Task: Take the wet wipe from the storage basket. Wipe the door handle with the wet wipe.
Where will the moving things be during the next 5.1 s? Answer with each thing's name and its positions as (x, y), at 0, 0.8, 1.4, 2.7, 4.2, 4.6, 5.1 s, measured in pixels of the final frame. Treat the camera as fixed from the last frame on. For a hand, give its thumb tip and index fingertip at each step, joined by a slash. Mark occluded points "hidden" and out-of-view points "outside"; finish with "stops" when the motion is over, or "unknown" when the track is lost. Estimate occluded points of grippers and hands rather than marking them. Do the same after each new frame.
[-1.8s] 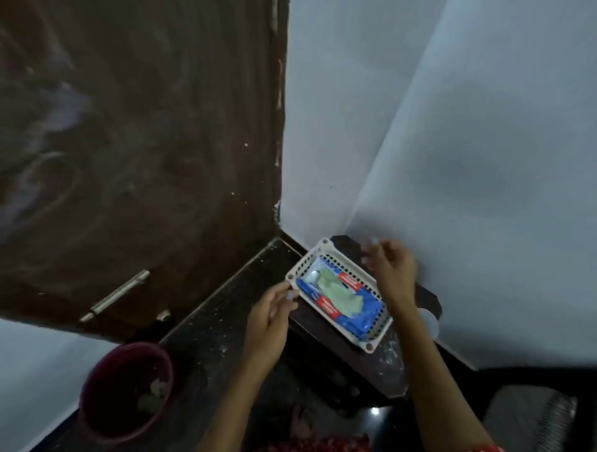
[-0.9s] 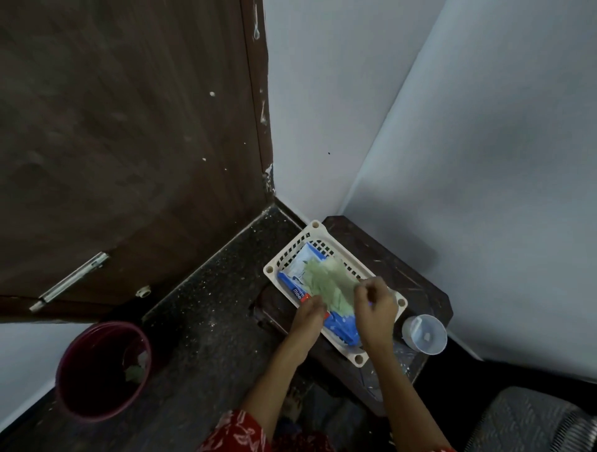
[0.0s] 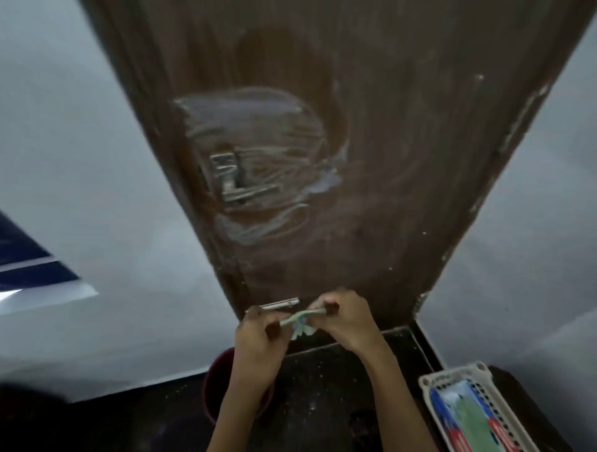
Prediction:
light green wet wipe: (301, 322) (242, 253) (261, 190) (250, 195) (219, 198) (221, 181) (226, 202)
left hand: (293, 326)/(297, 320) (215, 246)/(227, 241) (203, 198)/(239, 206) (203, 196)/(236, 202) (194, 200)/(222, 202) (197, 204)/(224, 207) (200, 207)/(225, 209)
right hand: (305, 321)/(305, 317) (225, 254)/(231, 244) (264, 193)/(266, 179) (251, 204)/(249, 185) (225, 187)/(222, 194) (231, 183)/(225, 175) (223, 197)/(218, 194)

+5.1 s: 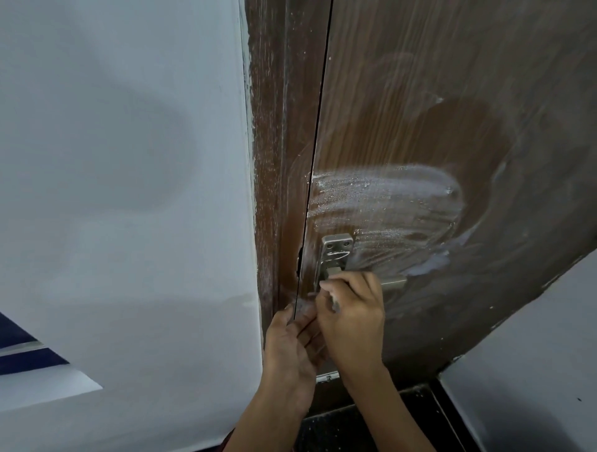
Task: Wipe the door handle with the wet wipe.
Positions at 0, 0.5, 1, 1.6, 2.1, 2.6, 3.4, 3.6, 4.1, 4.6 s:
light green wet wipe: (332, 300) (328, 286) (327, 297) (344, 307) (371, 312) (372, 275) (356, 278) (356, 278) (326, 264) (333, 251)
left hand: (294, 302)/(327, 307) (303, 298)/(335, 306) (288, 289)/(317, 287) (308, 284)/(333, 284) (312, 289)/(333, 283) (307, 292)/(332, 287) (305, 286)/(335, 287) (303, 288)/(335, 289) (294, 293)/(330, 296) (291, 295)/(327, 296)
right hand: (325, 291)/(322, 288) (325, 285)/(321, 280) (333, 302)/(327, 288) (349, 307)/(349, 290) (374, 310)/(366, 298) (375, 312)/(370, 276) (357, 304)/(358, 282) (354, 301)/(355, 278) (333, 277)/(327, 262) (346, 265)/(338, 251)

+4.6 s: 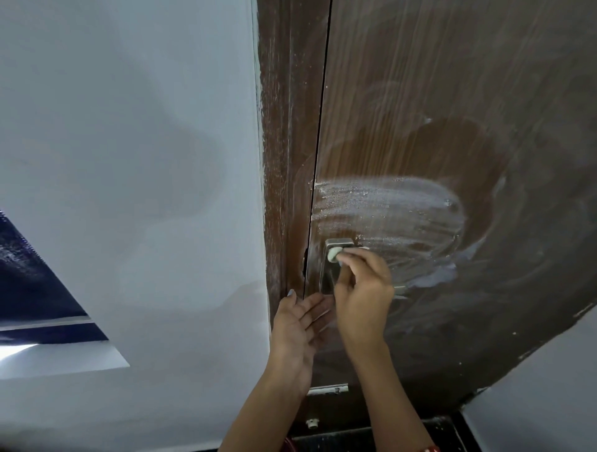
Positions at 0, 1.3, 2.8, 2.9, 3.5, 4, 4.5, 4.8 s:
light green wet wipe: (335, 253) (333, 239) (311, 270) (324, 252) (327, 271) (339, 292) (327, 266) (320, 262)
left hand: (294, 290)/(327, 295) (293, 288)/(324, 292) (261, 296)/(286, 288) (260, 295)/(284, 287) (274, 296)/(302, 290) (273, 298)/(300, 292) (248, 297)/(273, 290) (233, 296)/(259, 291)
right hand: (346, 267)/(340, 254) (333, 258)/(333, 239) (320, 281)/(313, 269) (330, 267)/(326, 254) (336, 273)/(329, 269) (349, 296)/(339, 287) (330, 281)/(330, 267) (320, 268)/(318, 268)

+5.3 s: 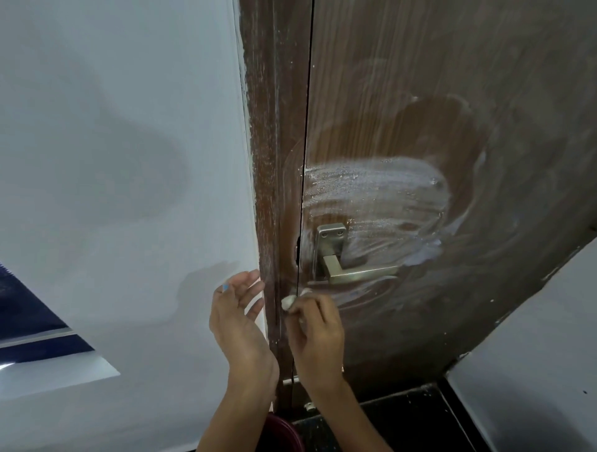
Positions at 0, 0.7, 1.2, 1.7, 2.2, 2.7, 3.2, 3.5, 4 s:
light green wet wipe: (290, 302) (308, 266) (312, 277) (325, 279) (330, 253) (336, 251) (370, 252) (343, 257) (334, 234)
left hand: (228, 287)/(251, 277) (226, 285)/(249, 274) (232, 290)/(254, 281) (246, 292)/(268, 284) (246, 286)/(268, 280) (246, 291)/(269, 283) (261, 289)/(284, 288) (271, 291)/(292, 289) (295, 270)/(322, 271)
right hand: (289, 310)/(292, 309) (279, 311)/(305, 268) (298, 323)/(307, 280) (298, 323)/(322, 282) (318, 269)/(329, 253) (321, 251)/(337, 269) (380, 248)/(372, 248) (330, 258)/(334, 273) (340, 244)/(338, 232)

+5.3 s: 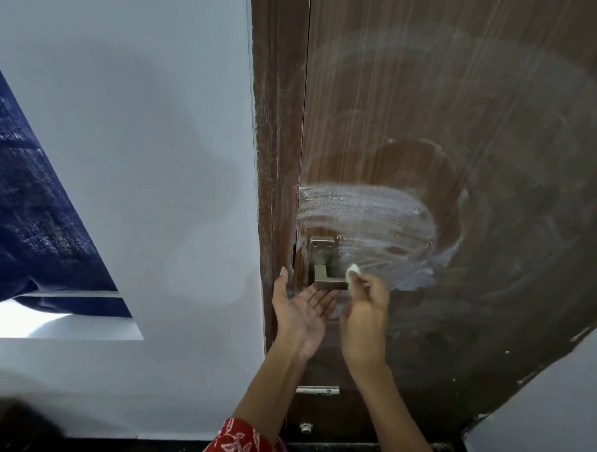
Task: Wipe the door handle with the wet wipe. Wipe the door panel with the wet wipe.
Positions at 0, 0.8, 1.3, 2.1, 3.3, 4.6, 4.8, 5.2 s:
light green wet wipe: (354, 272) (373, 279) (333, 273) (323, 252) (315, 259) (327, 184) (340, 155) (321, 171)
left hand: (287, 270)/(327, 283) (290, 276)/(320, 285) (275, 274)/(300, 275) (253, 249)/(274, 245) (256, 256)/(281, 255) (268, 130)/(259, 86) stops
right hand: (342, 292)/(344, 277) (370, 298)/(374, 276) (324, 288)/(325, 280) (326, 262)/(323, 250) (310, 275)/(304, 268) (331, 204)/(323, 183) (333, 177)/(334, 161) (314, 192)/(312, 177)

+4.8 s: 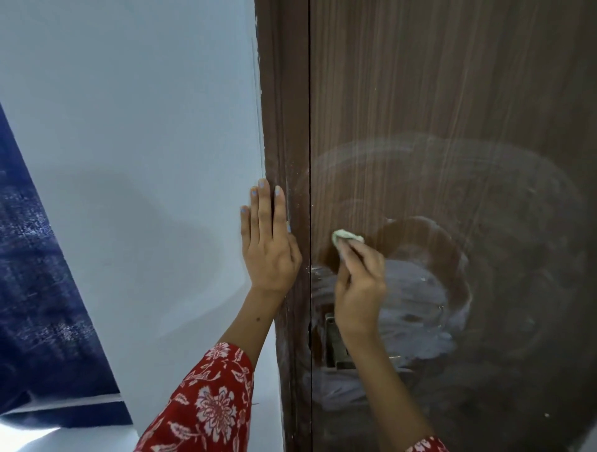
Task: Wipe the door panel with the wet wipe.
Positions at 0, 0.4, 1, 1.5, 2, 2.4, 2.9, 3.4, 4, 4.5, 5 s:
light green wet wipe: (346, 237) (330, 252) (355, 258) (331, 222) (377, 217) (401, 210) (450, 238) (375, 267) (357, 279) (362, 274) (324, 299)
left hand: (278, 224)/(271, 188) (278, 223)/(270, 187) (278, 222)/(270, 186) (277, 222)/(269, 186) (280, 226)/(270, 190) (279, 225)/(269, 191) (281, 224)/(268, 193) (283, 235)/(268, 204) (281, 235)/(268, 204) (281, 235)/(269, 203) (276, 240)/(269, 205)
right hand: (342, 257)/(341, 242) (326, 272)/(322, 257) (347, 296)/(348, 261) (329, 261)/(322, 228) (363, 256)/(368, 223) (384, 253)/(391, 217) (411, 265)/(439, 231) (376, 286)/(373, 271) (357, 293)/(356, 280) (361, 288)/(362, 273) (327, 313)/(322, 303)

